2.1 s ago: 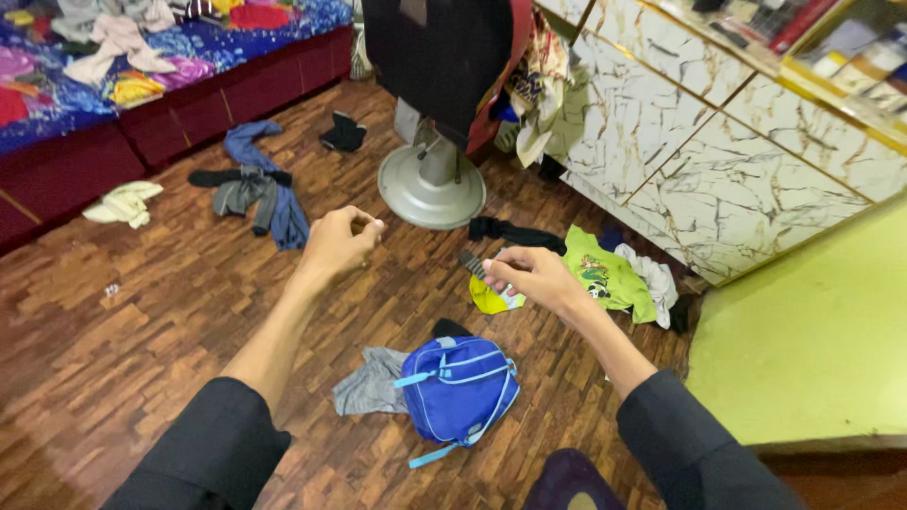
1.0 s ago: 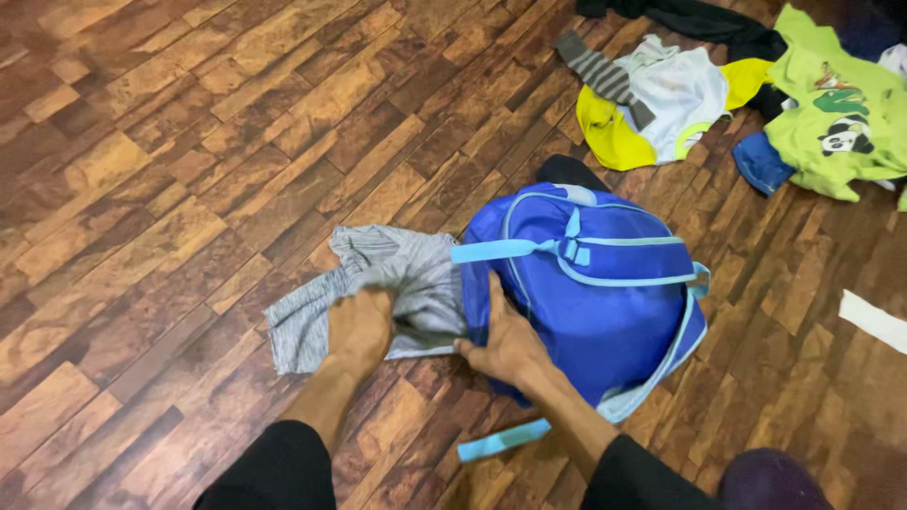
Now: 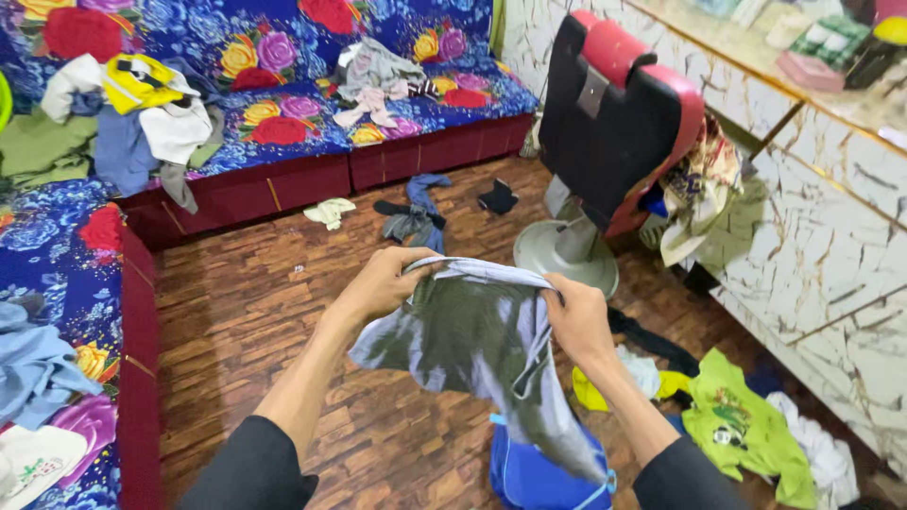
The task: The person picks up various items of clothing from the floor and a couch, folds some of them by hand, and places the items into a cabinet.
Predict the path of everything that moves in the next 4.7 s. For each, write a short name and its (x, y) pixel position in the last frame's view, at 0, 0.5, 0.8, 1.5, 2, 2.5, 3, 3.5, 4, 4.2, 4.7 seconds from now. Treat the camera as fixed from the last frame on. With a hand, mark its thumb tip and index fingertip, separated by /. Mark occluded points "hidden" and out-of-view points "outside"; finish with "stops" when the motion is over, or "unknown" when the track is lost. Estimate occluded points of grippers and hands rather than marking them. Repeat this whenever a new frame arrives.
light grey heathered garment: (468, 333) (377, 236) (345, 181) (261, 92) (305, 44) (327, 24) (339, 26) (349, 68) stops
slate blue garment: (424, 203) (424, 203) (424, 203) (424, 203) (424, 203) (424, 203) (424, 203) (424, 203) (424, 203) (419, 183) (423, 115)
left hand: (435, 269)/(439, 266) (337, 158)/(329, 141) (314, 116)/(314, 100) (207, 8)/(216, 0) outside outside outside (393, 88)/(391, 97) (412, 199)/(402, 204) (415, 180)/(413, 182) (418, 92)/(418, 96)
right hand: (541, 290)/(541, 281) (461, 159)/(450, 147) (329, 81)/(331, 62) (303, 61)/(305, 55) outside outside outside (409, 103)/(411, 113) (422, 181)/(424, 190) (418, 182)/(430, 186) (441, 107)/(443, 108)

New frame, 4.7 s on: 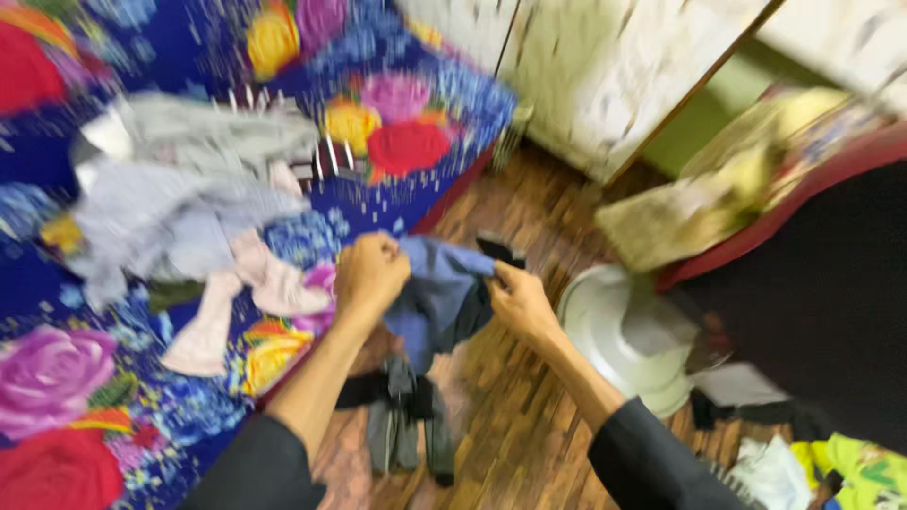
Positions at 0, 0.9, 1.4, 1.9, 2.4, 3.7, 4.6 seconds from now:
slate blue garment: (437, 295) outside outside hidden outside stops
left hand: (404, 249)/(403, 251) outside unknown
right hand: (487, 277)/(483, 267) (545, 200)/(535, 125) unknown

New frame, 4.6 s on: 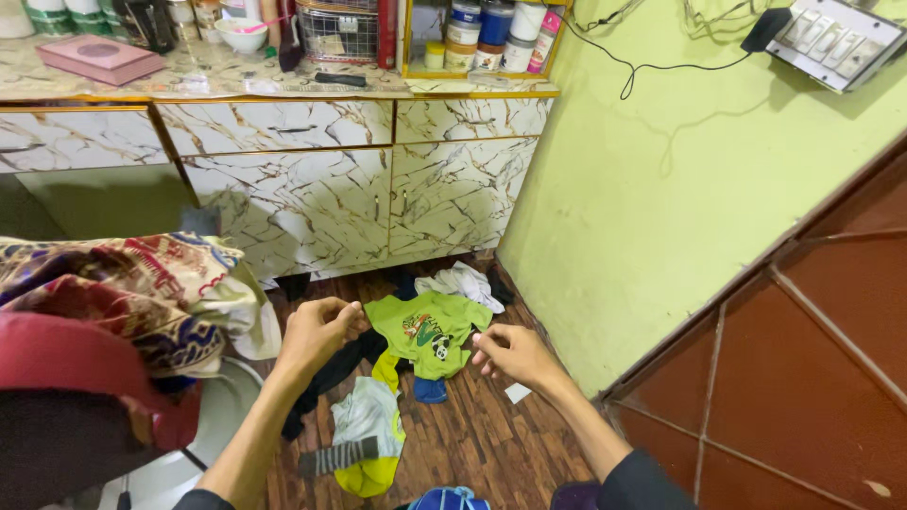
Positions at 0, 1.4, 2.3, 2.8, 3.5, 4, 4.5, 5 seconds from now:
lime green panda T-shirt: (428, 330) (419, 305) (433, 234) (438, 260) outside hidden hidden hidden
left hand: (357, 303)/(361, 315) (439, 316)/(427, 301) (398, 194)/(393, 201) (419, 269)/(389, 210) outside unknown
right hand: (478, 334)/(478, 346) (472, 309)/(468, 292) (462, 206)/(458, 195) (450, 202)/(438, 193) outside unknown

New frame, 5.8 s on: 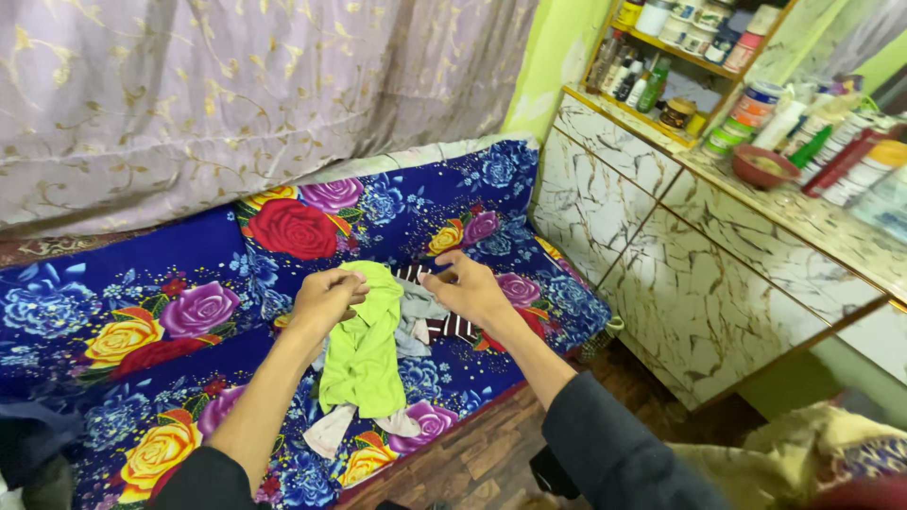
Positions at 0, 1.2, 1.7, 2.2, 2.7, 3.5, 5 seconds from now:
left hand: (356, 277)/(365, 279) outside unknown

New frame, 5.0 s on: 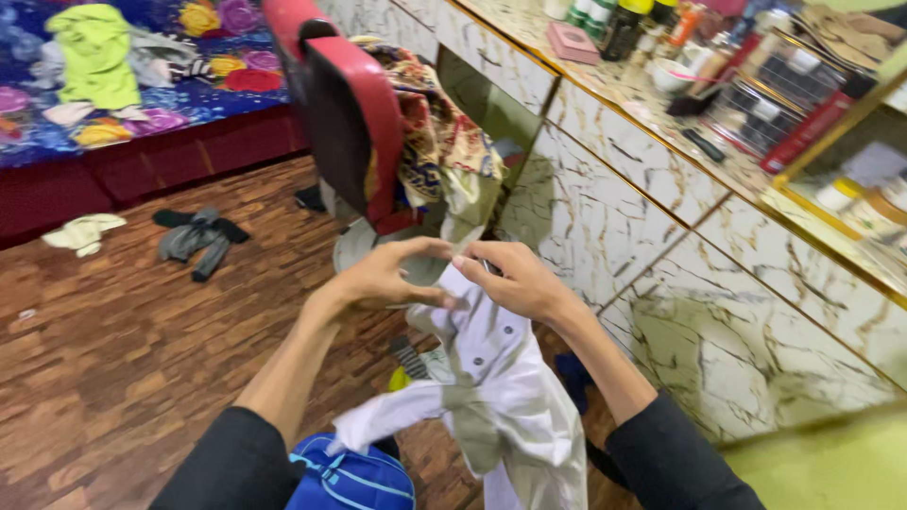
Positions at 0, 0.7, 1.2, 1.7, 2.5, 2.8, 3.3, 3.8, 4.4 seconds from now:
white buttoned shirt: (496, 382) (113, 293) outside outside outside outside outside stops
left hand: (444, 294)/(441, 252) outside outside outside outside outside outside outside outside
right hand: (459, 265)/(463, 264) (23, 192)/(58, 170) outside outside outside outside outside outside outside

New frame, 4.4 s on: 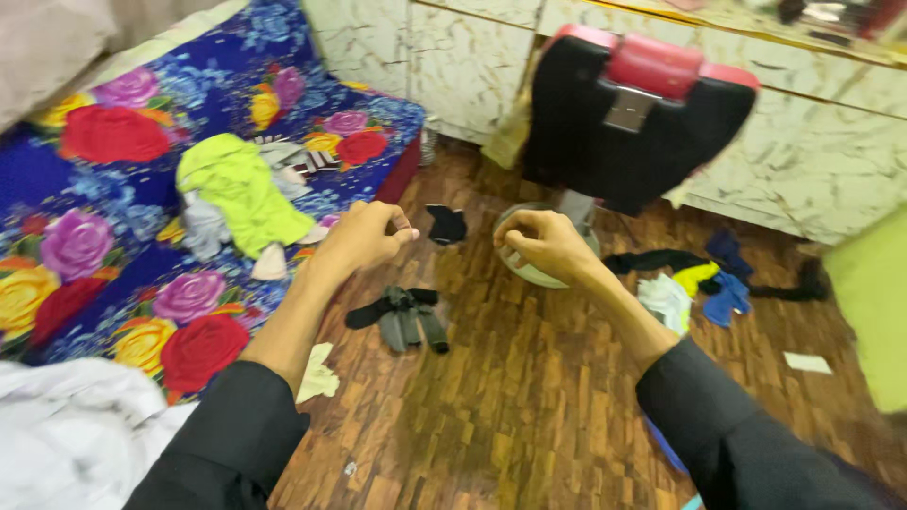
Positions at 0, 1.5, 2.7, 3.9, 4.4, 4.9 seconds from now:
black trousers: (673, 262) (673, 262) (673, 262) (820, 179) (880, 187) (858, 239)
left hand: (413, 233)/(400, 233) outside/(894, 196) (739, 209)/(732, 212) (834, 147)/(828, 145) (901, 160)/(886, 149) outside/(890, 222)
right hand: (506, 235)/(496, 241) outside (791, 234)/(789, 241) (860, 155)/(867, 155) outside outside

